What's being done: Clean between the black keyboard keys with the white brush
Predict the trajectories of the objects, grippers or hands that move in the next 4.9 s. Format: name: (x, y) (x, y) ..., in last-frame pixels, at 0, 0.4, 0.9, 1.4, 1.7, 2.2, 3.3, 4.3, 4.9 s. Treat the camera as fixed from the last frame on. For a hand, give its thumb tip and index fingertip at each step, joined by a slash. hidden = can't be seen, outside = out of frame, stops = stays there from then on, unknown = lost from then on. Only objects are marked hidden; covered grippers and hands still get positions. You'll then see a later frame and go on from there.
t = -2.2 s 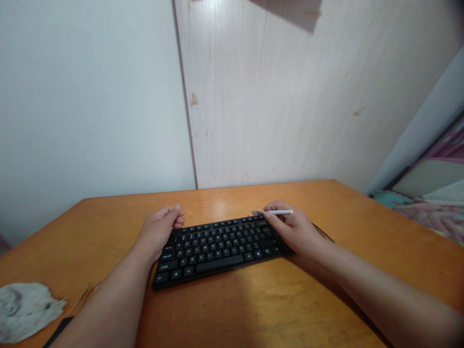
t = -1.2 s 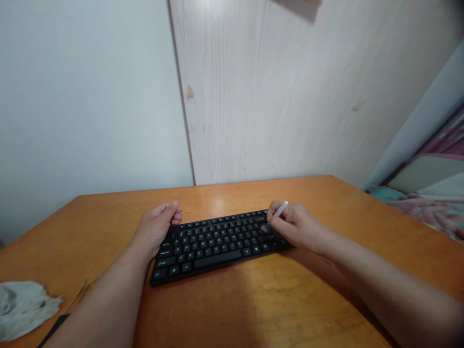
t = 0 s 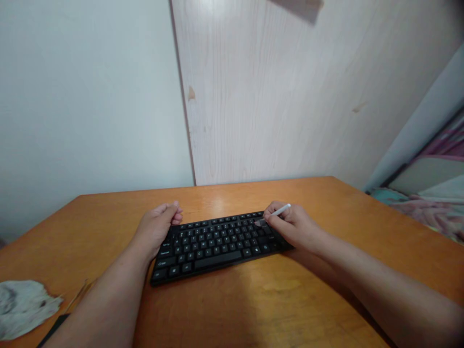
white brush with pink bristles: (273, 215) (280, 211) (278, 208) (281, 215) (282, 223) (277, 220) (274, 226) (270, 231) (275, 229)
right hand: (268, 217)/(267, 223) (273, 210)/(272, 217) (272, 208)/(271, 215) (276, 214)/(279, 224) (279, 225)/(283, 233) (271, 223)/(271, 226) (270, 229)/(271, 231) (263, 237)/(266, 238) (271, 233)/(272, 235)

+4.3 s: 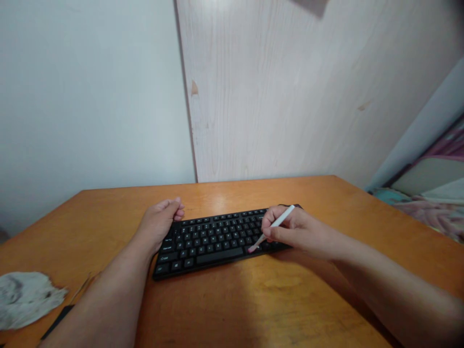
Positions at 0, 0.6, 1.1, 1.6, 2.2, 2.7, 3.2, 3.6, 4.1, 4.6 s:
white brush with pink bristles: (272, 228) (277, 227) (284, 206) (267, 212) (271, 216) (278, 209) (260, 218) (266, 221) (271, 215) (253, 222)
right hand: (265, 234)/(268, 235) (273, 231)/(273, 233) (275, 206)/(278, 213) (262, 214)/(254, 213) (267, 218)/(265, 226) (272, 207)/(271, 216) (258, 220)/(249, 220) (262, 222)/(262, 229) (265, 214)/(263, 223) (254, 226)/(244, 221)

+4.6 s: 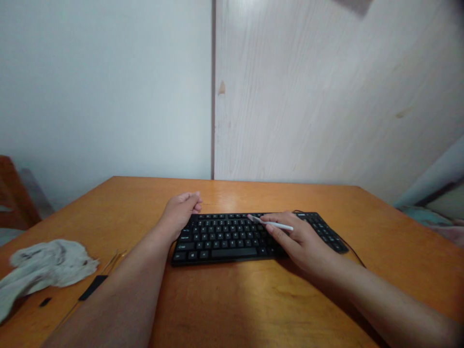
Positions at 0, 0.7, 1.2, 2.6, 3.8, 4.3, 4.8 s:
white brush with pink bristles: (270, 223) (283, 230) (288, 225) (293, 212) (273, 206) (273, 204) (284, 192)
left hand: (201, 193)/(202, 203) (201, 193)/(201, 203) (201, 193)/(201, 203) (207, 195)/(207, 206) (214, 194)/(212, 205) (255, 211)/(252, 228) (238, 198)/(230, 218)
right hand: (271, 227)/(261, 221) (282, 231)/(278, 239) (285, 220)/(280, 233) (286, 213)/(283, 216) (268, 203)/(269, 212) (271, 199)/(267, 208) (285, 188)/(285, 196)

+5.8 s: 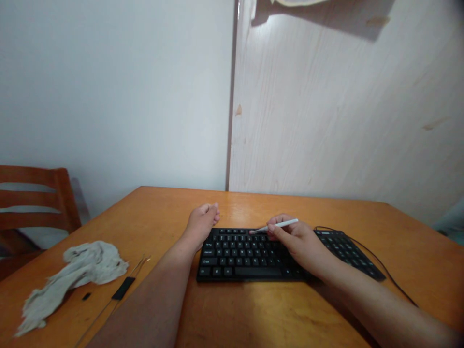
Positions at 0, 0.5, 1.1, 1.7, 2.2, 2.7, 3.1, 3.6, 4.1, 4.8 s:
white brush with pink bristles: (273, 226) (291, 219) (284, 225) (283, 228) (285, 235) (288, 242) (292, 244) (285, 228) (274, 234) (280, 238)
right hand: (270, 226)/(271, 233) (285, 215)/(283, 223) (277, 224)/(273, 235) (276, 227)/(276, 236) (278, 236)/(279, 245) (283, 242)/(285, 253) (283, 243)/(289, 259) (278, 228)/(274, 232) (271, 237)/(264, 235) (275, 240)/(275, 246)

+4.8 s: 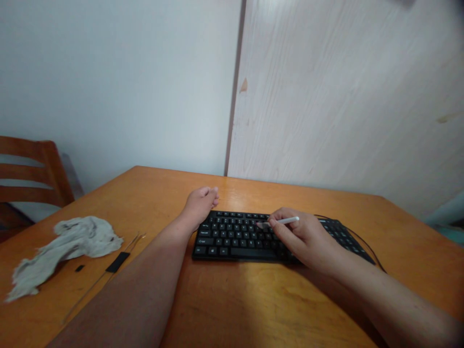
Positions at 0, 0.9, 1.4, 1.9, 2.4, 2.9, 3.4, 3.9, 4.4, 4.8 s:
white brush with pink bristles: (278, 222) (285, 231) (288, 236) (289, 230) (292, 213) (288, 201) (299, 197) (287, 203) (288, 206) (270, 214)
left hand: (219, 188)/(218, 199) (219, 188)/(218, 199) (219, 188)/(218, 199) (219, 188)/(218, 199) (259, 193)/(255, 208) (271, 213)/(268, 226) (261, 206)/(255, 221) (271, 210)/(267, 225) (228, 185)/(225, 195) (218, 188)/(217, 197)
right hand: (272, 223)/(271, 230) (281, 233)/(280, 243) (284, 238)/(282, 251) (284, 230)/(282, 242) (290, 202)/(290, 213) (289, 196)/(283, 203) (300, 191)/(299, 198) (291, 196)/(287, 201) (283, 201)/(282, 206) (266, 216)/(259, 216)

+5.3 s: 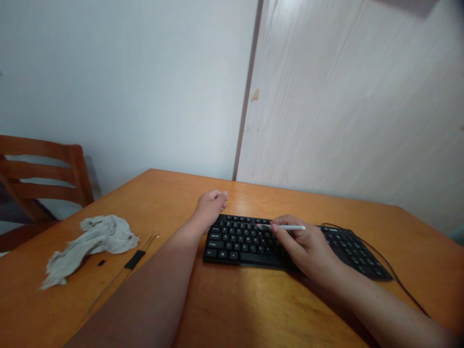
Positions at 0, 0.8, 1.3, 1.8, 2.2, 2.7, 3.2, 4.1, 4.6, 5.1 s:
white brush with pink bristles: (280, 227) (288, 239) (286, 224) (275, 231) (279, 238) (285, 245) (299, 224) (336, 192) (396, 196) (356, 201)
left hand: (229, 193)/(227, 201) (229, 193)/(227, 202) (228, 193)/(228, 202) (229, 194)/(227, 203) (229, 194)/(228, 203) (229, 194)/(227, 203) (238, 190)/(236, 200) (291, 210)/(277, 228) (249, 186)/(244, 197) (223, 186)/(221, 197)
right hand: (276, 229)/(272, 234) (282, 239)/(283, 248) (281, 227)/(274, 227) (271, 236)/(263, 230) (275, 240)/(270, 243) (280, 245)/(282, 256) (293, 217)/(292, 232) (339, 179)/(332, 189) (399, 189)/(396, 194) (349, 196)/(349, 200)

